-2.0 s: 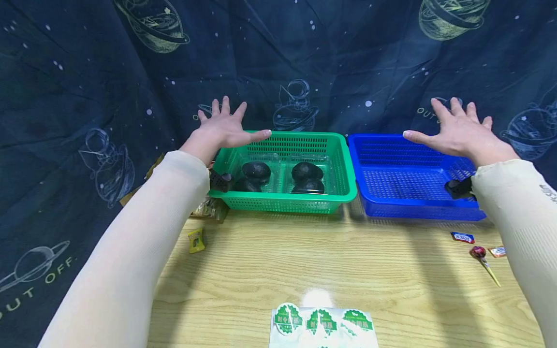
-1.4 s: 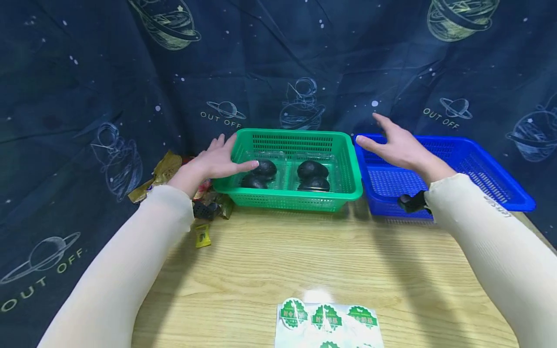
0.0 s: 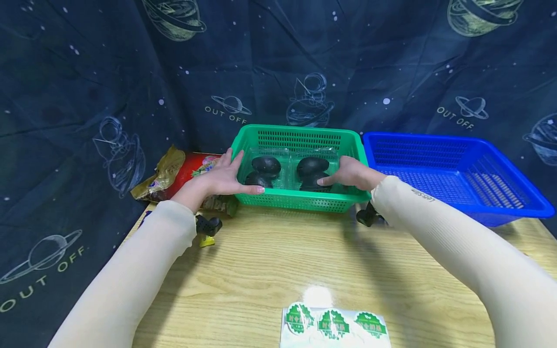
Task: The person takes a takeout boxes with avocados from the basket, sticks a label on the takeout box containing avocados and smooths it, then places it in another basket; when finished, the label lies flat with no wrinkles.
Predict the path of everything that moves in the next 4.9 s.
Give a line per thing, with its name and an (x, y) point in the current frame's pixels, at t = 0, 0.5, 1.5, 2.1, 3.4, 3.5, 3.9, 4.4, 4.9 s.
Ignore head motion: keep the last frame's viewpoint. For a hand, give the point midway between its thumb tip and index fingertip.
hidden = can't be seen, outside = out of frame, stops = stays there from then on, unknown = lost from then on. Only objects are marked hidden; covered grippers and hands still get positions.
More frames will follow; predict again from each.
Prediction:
clear takeout box with avocados: (315, 173) (316, 171) (321, 167) (342, 192) (347, 254) (347, 254) (348, 250) stops
right hand: (321, 168) (310, 159) (317, 155) (367, 178) (359, 248) (360, 248) (359, 246) (379, 226) (368, 224)

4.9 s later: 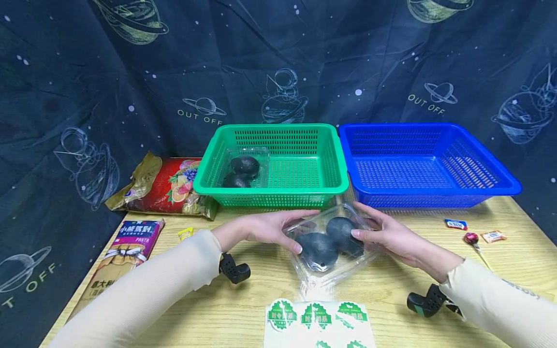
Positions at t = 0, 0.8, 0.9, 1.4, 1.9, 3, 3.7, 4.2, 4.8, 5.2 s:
round green label: (281, 315) (281, 315) (281, 315) (281, 315) (281, 315) (281, 315) (292, 314) (301, 295) (323, 224) (316, 232)
white label backing sheet: (319, 328) (319, 328) (319, 328) (319, 328) (319, 328) (316, 328) (321, 332) (331, 325) (338, 329) (338, 329)
left hand: (302, 230) (285, 226) (284, 226) unknown
right hand: (344, 217) (342, 223) (340, 222) (340, 223) (338, 249) (304, 310) (281, 304) (291, 279) (311, 216) (303, 226)

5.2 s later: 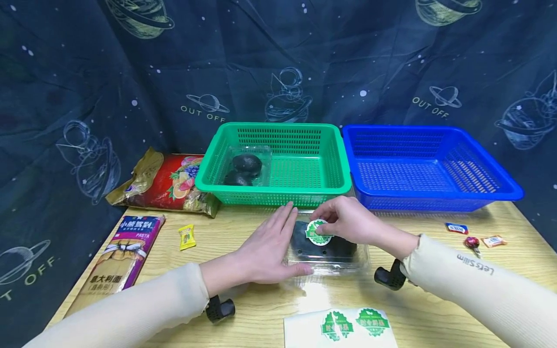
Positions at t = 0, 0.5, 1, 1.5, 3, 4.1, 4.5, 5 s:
right hand: (305, 225) (305, 227) (310, 229) (297, 251) (310, 262) (296, 251) (302, 250) (317, 251)

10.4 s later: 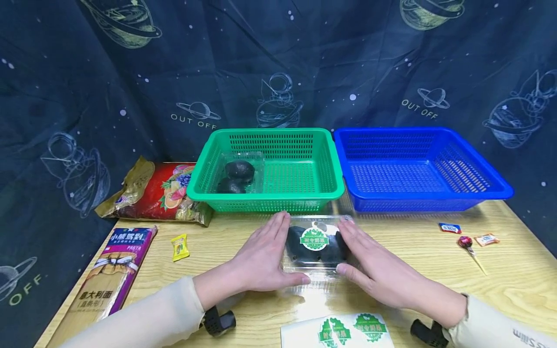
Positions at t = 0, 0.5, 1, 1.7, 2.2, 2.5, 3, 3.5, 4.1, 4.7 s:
clear takeout box with avocados: (317, 246) (318, 248) (318, 255) (329, 259) (327, 257) (326, 253) (330, 253) (348, 255) (371, 252) (408, 152)
round green label: (314, 239) (316, 244) (317, 248) (327, 251) (326, 250) (323, 248) (327, 247) (346, 249) (371, 242) (407, 141)
left hand: (290, 243) (289, 243) (290, 254) (304, 255) (302, 256) (300, 255) (301, 250) (335, 184) unknown
right hand: (329, 244) (343, 238) (348, 230) (341, 229) (345, 245) (343, 238) (344, 239) (361, 241) (392, 234) (426, 138)

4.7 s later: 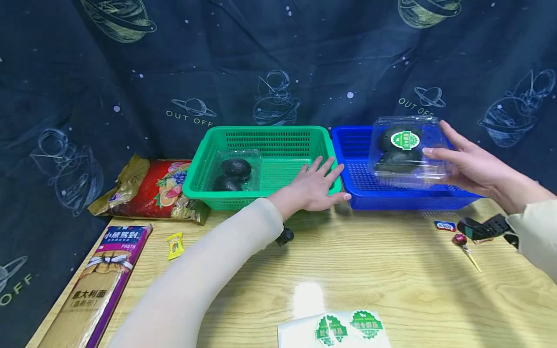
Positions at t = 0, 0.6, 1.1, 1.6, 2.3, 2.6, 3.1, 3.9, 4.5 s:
clear takeout box with avocados: (406, 151) (374, 168) (370, 172) (369, 172) (373, 171) (373, 171) (373, 171) hidden hidden
round green label: (405, 140) (368, 165) (373, 169) (372, 170) (374, 170) (374, 170) (374, 170) hidden hidden
right hand: (423, 137) (378, 154) (378, 170) (376, 174) (330, 171) (325, 175) (324, 174) (239, 161) (230, 157)

